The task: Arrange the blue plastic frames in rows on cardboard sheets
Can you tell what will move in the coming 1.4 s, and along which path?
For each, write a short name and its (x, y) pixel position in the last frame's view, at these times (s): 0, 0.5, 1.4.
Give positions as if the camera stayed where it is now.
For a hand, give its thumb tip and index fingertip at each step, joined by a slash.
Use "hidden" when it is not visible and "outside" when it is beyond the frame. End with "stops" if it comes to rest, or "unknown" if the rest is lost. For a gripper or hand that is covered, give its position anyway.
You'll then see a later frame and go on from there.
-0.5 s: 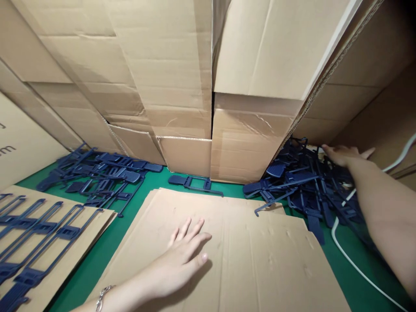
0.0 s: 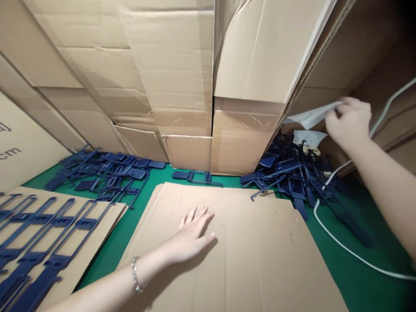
white paper tissue: (312, 116) (201, 258) hidden
left hand: (215, 234)/(213, 214) (198, 295)/(166, 215) unknown
right hand: (329, 112)/(329, 109) (285, 302)/(226, 298) unknown

